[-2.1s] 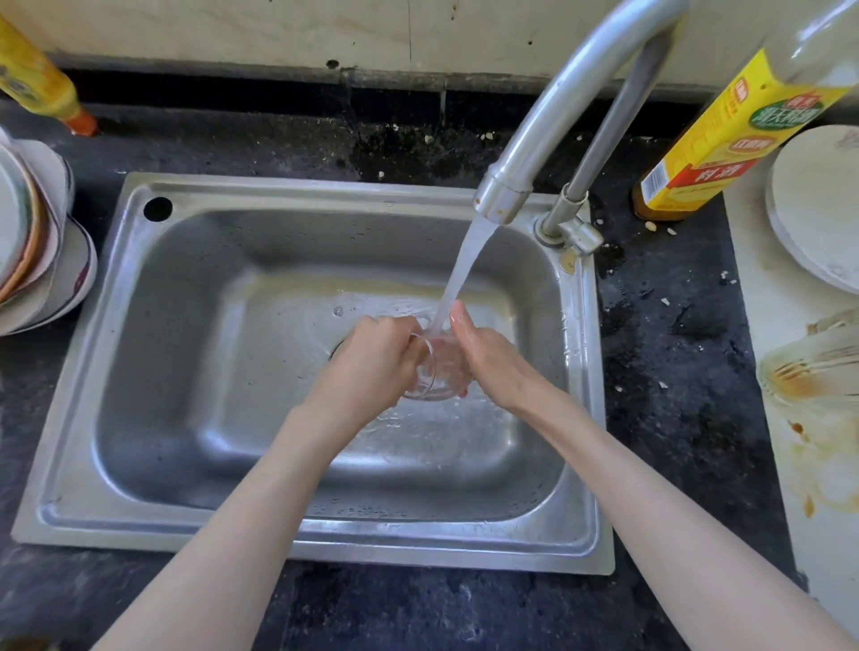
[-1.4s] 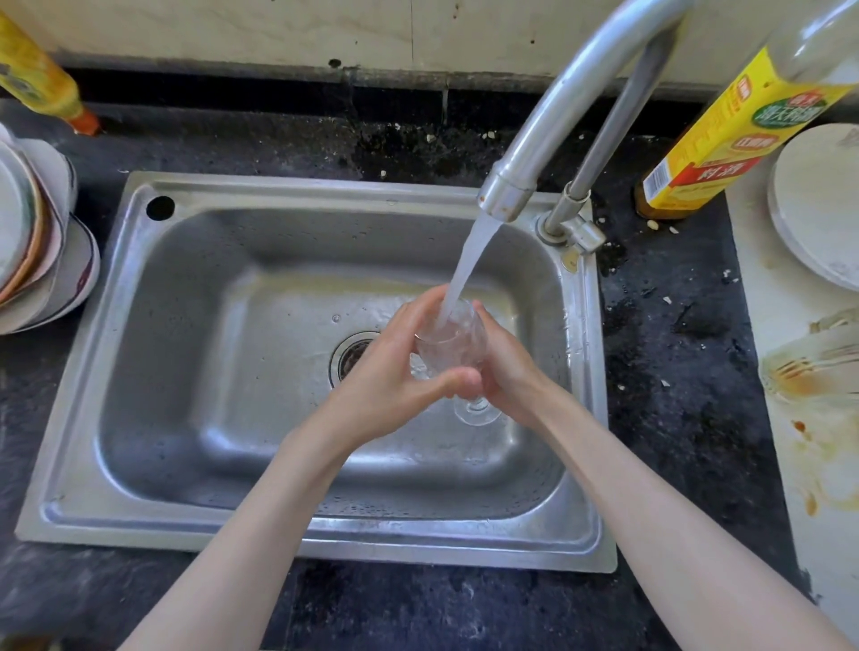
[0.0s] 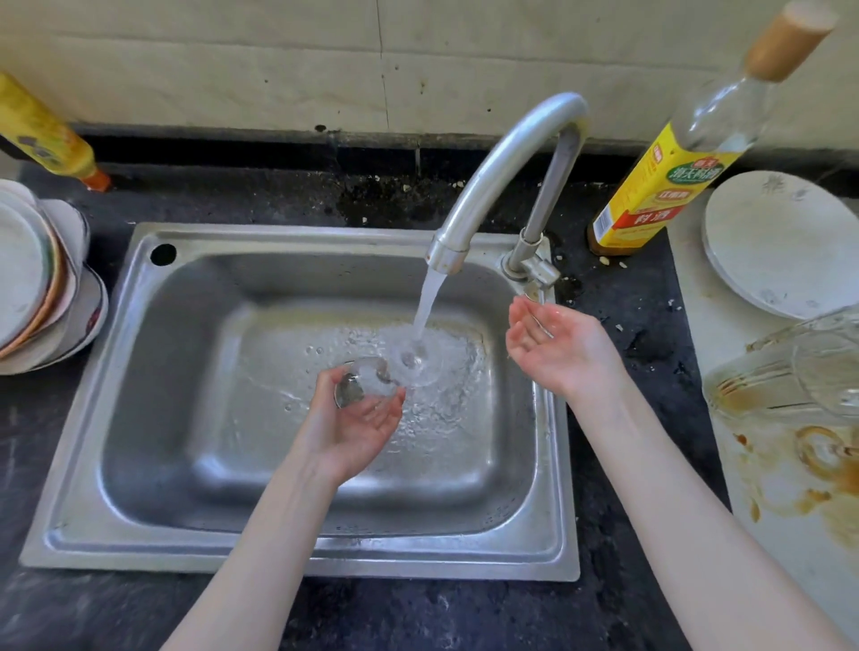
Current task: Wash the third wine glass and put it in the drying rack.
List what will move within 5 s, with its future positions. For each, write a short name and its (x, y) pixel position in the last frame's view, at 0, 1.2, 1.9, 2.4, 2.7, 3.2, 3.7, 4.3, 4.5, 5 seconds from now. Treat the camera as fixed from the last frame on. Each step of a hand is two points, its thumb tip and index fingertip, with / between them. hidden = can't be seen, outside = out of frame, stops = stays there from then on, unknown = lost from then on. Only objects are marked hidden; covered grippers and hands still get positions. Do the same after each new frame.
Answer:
small clear wine glass: (376, 376) (437, 377) outside hidden hidden hidden hidden hidden hidden hidden
left hand: (359, 359)/(390, 376) (392, 364)/(412, 383) (363, 633)/(400, 468) outside unknown
right hand: (526, 302)/(514, 294) (468, 332)/(453, 341) (561, 648)/(551, 598) unknown

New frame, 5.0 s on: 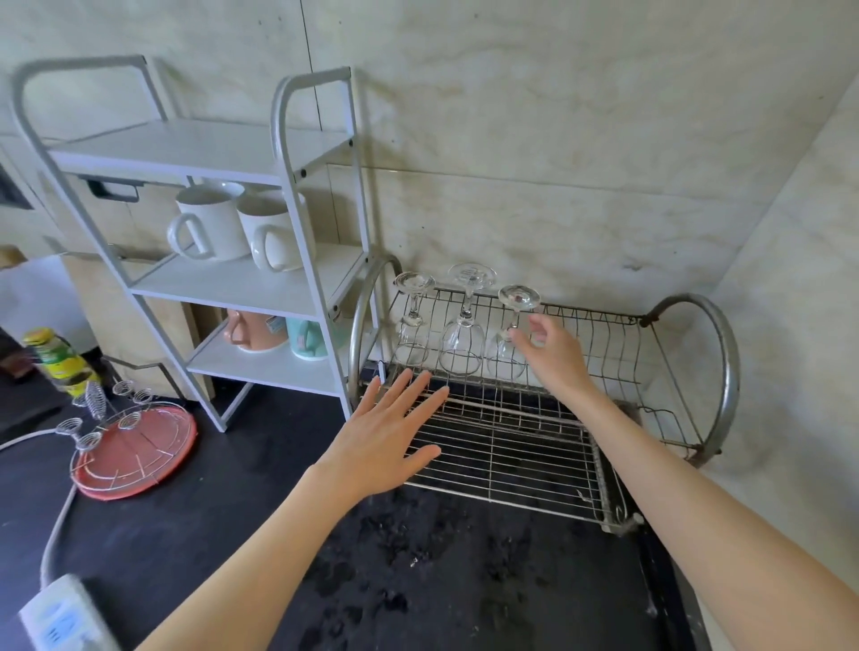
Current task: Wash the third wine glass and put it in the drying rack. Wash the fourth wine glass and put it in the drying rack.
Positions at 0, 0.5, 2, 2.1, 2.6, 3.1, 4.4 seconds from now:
small clear wine glass: (510, 332) (458, 435) hidden hidden hidden hidden hidden
left hand: (442, 444)/(448, 376) outside/(233, 650) outside outside outside outside outside
right hand: (508, 329)/(525, 314) outside/(321, 563) outside outside outside outside outside

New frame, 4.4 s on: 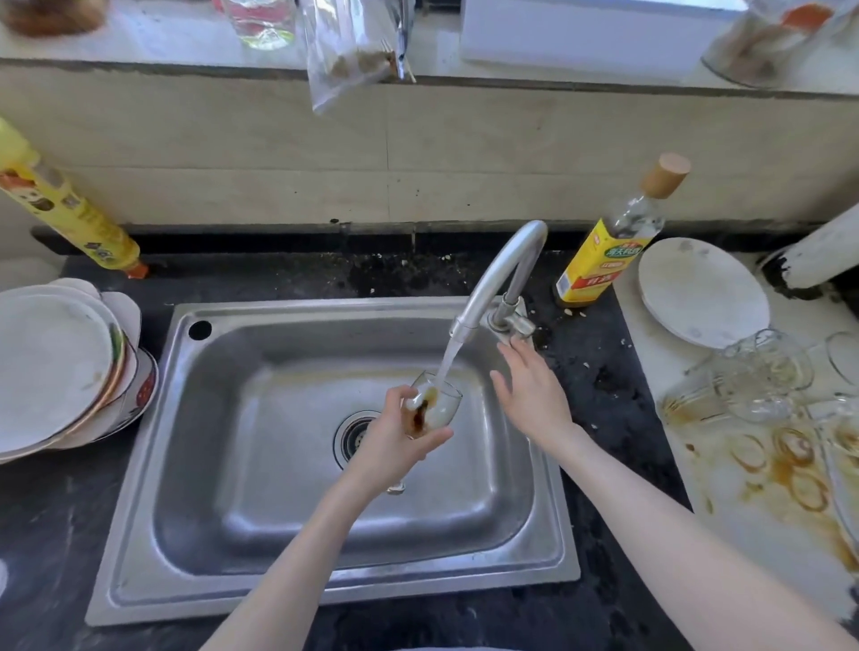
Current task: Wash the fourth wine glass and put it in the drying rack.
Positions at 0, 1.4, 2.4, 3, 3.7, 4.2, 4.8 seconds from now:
small clear wine glass: (425, 416) (442, 418) (441, 422) (452, 397) (443, 404) (467, 451) (434, 402)
left hand: (450, 429)/(419, 393) (440, 355)/(444, 379) (438, 348)/(451, 369) (445, 404)/(429, 354) (440, 415)/(418, 363) (439, 431)/(447, 448) (427, 403)/(421, 373)
right hand: (497, 370)/(503, 341) (431, 416)/(426, 432) (418, 392)/(409, 418) (472, 364)/(439, 390) (464, 374)/(424, 391) (452, 410)/(462, 428) (448, 367)/(422, 390)

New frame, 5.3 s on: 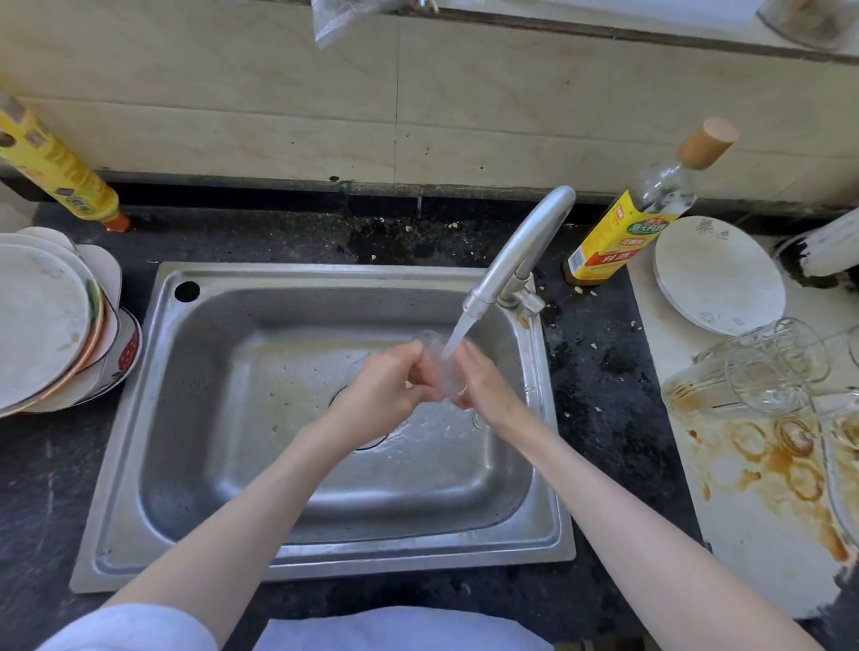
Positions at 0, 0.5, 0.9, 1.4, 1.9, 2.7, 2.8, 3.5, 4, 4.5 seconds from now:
small clear wine glass: (446, 373) (437, 369) (453, 377) (466, 400) (463, 398) (452, 401) (450, 393) (433, 376) (429, 375) (408, 363)
left hand: (438, 394)/(435, 387) (441, 391)/(435, 379) (444, 394)/(439, 383) (439, 422)/(458, 422) (435, 419)/(445, 416) (417, 414)/(430, 413) (427, 407)/(421, 393) (438, 331)/(413, 356) (440, 329)/(429, 354) (396, 303)/(400, 327)
right hand: (446, 334)/(427, 368) (436, 337)/(416, 356) (452, 335)/(429, 359) (470, 339)/(428, 379) (467, 341)/(430, 396) (465, 348)/(439, 415) (453, 347)/(418, 386) (430, 383)/(430, 403) (426, 386)/(444, 400) (429, 351)/(412, 373)

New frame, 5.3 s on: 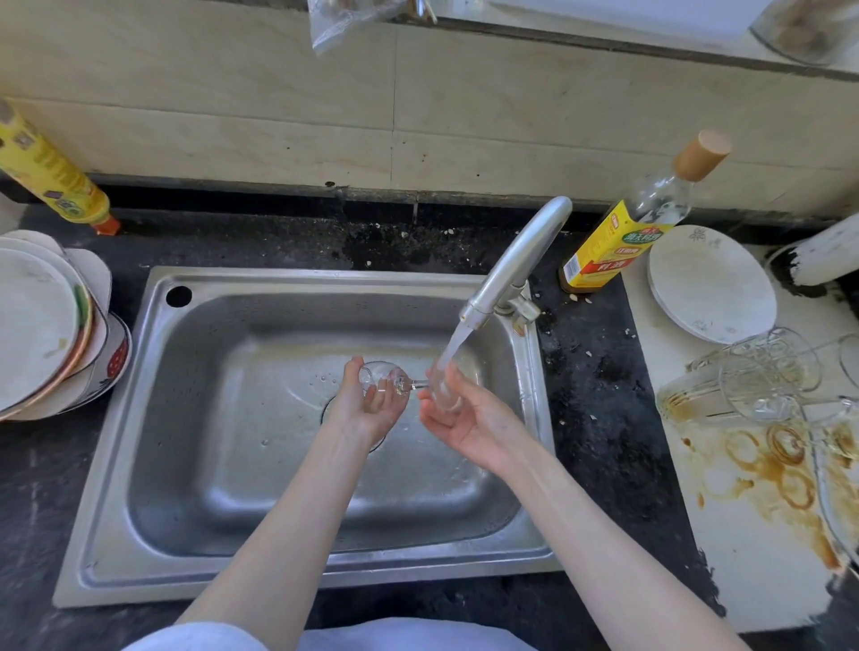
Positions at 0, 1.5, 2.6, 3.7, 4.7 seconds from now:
small clear wine glass: (400, 387) (440, 370) (427, 357) (502, 458) hidden
left hand: (366, 348)/(381, 375) (463, 397)/(449, 336) (443, 349)/(404, 325) (464, 476)/(456, 406) unknown
right hand: (442, 363)/(425, 375) (463, 381)/(460, 351) (529, 328)/(512, 326) (475, 440)/(467, 435) unknown

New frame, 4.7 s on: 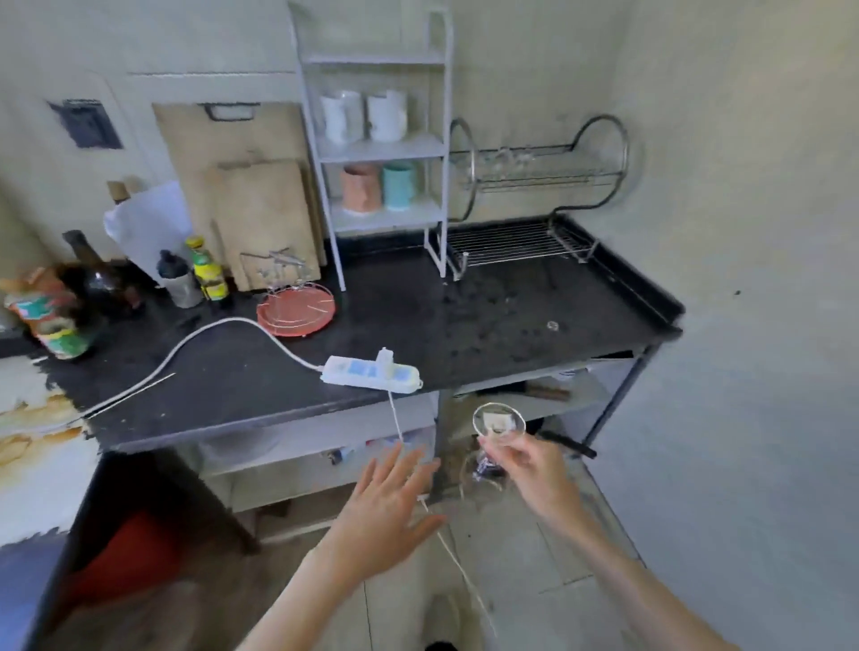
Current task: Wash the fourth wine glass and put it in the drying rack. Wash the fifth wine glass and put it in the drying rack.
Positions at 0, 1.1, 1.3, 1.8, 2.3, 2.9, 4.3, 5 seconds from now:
small clear wine glass: (493, 454) (611, 142) (597, 109) (560, 139) (561, 139) (599, 133) hidden hidden
left hand: (451, 513)/(441, 458) (555, 183)/(548, 162) (549, 182)/(538, 158) (547, 191)/(535, 165) (545, 188)/(534, 163) (559, 257)/(518, 248) (92, 513)/(17, 527) outside
right hand: (484, 451)/(478, 449) (601, 135)/(594, 138) (586, 106)/(578, 112) (547, 140)/(542, 144) (548, 145)/(549, 145) (565, 230)/(551, 212) (92, 440)/(62, 421) outside

